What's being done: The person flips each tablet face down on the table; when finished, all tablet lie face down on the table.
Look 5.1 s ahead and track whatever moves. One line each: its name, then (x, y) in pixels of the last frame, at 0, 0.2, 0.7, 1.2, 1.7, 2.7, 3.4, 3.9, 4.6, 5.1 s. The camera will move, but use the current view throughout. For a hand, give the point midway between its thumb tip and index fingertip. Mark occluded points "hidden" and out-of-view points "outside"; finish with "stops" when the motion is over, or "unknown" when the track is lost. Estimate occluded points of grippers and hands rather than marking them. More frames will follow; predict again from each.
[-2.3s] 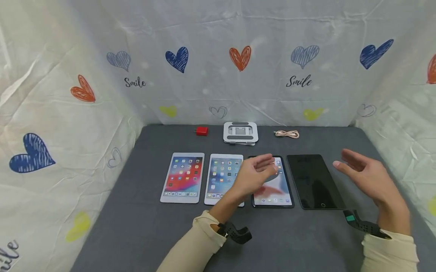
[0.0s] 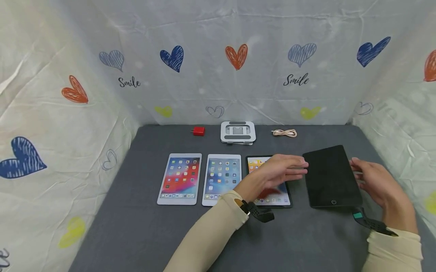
large dark gray tablet: (331, 177) (330, 175) (323, 172) (311, 172) (298, 172) (307, 178) (313, 179) stops
left hand: (305, 162) (308, 156) (311, 147) (303, 143) (283, 144) (284, 156) (288, 158) (280, 157) (249, 160) (244, 168)

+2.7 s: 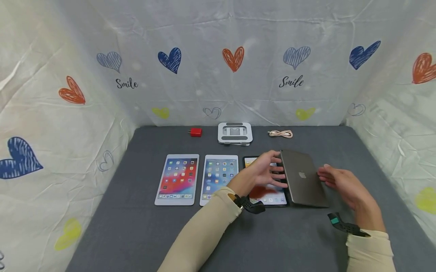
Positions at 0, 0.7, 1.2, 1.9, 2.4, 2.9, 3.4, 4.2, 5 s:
silver tablet with black bezel: (264, 181) (264, 181) (264, 181) (264, 181) (264, 181) (264, 181) (265, 181) (286, 180) (278, 175)
left hand: (281, 156) (284, 158) (277, 157) (246, 160) (241, 168) (241, 169) (243, 170) (260, 172) (271, 154)
right hand: (320, 167) (325, 166) (322, 165) (297, 165) (286, 169) (283, 171) (284, 169) (302, 165) (293, 154)

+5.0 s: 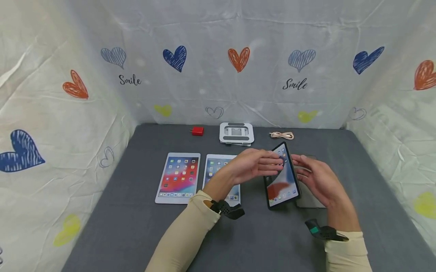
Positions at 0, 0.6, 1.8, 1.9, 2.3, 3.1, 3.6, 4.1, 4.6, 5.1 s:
silver tablet with black bezel: (281, 176) (273, 174) (252, 179) (253, 179) (257, 181) (266, 181) stops
left hand: (274, 155) (265, 149) (234, 159) (233, 160) (237, 163) (245, 165) (234, 164) (210, 157) (201, 161) (203, 167)
right hand: (295, 156) (280, 153) (272, 171) (273, 171) (277, 172) (283, 173) (278, 170) (255, 164) (244, 169) (241, 173)

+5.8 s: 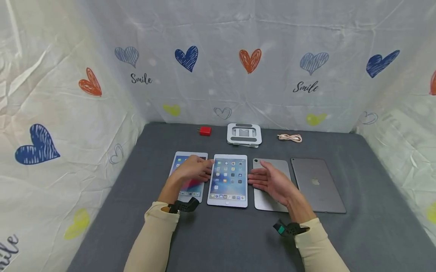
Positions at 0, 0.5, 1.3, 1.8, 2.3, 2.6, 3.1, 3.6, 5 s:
gold tablet with blue wallpaper: (228, 180) (245, 179) (258, 177) (252, 174) (242, 171) (236, 173) (228, 176) (226, 178) (230, 180)
left hand: (212, 165) (226, 169) (244, 159) (249, 155) (235, 151) (226, 151) (212, 155) (207, 161) (189, 161)
right hand: (254, 166) (264, 164) (273, 157) (261, 153) (244, 155) (242, 159) (247, 165) (247, 170) (233, 163)

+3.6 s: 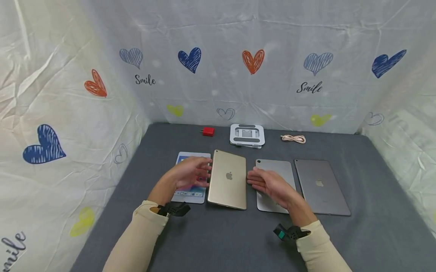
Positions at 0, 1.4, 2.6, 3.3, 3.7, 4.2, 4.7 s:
gold tablet with red wallpaper: (189, 177) (189, 177) (189, 177) (214, 174) (212, 169) (201, 167) (190, 167)
left hand: (210, 161) (191, 161) (168, 166) (202, 156) (213, 147) (196, 143) (177, 141)
right hand: (250, 171) (236, 163) (214, 166) (229, 157) (220, 152) (203, 151) (202, 157)

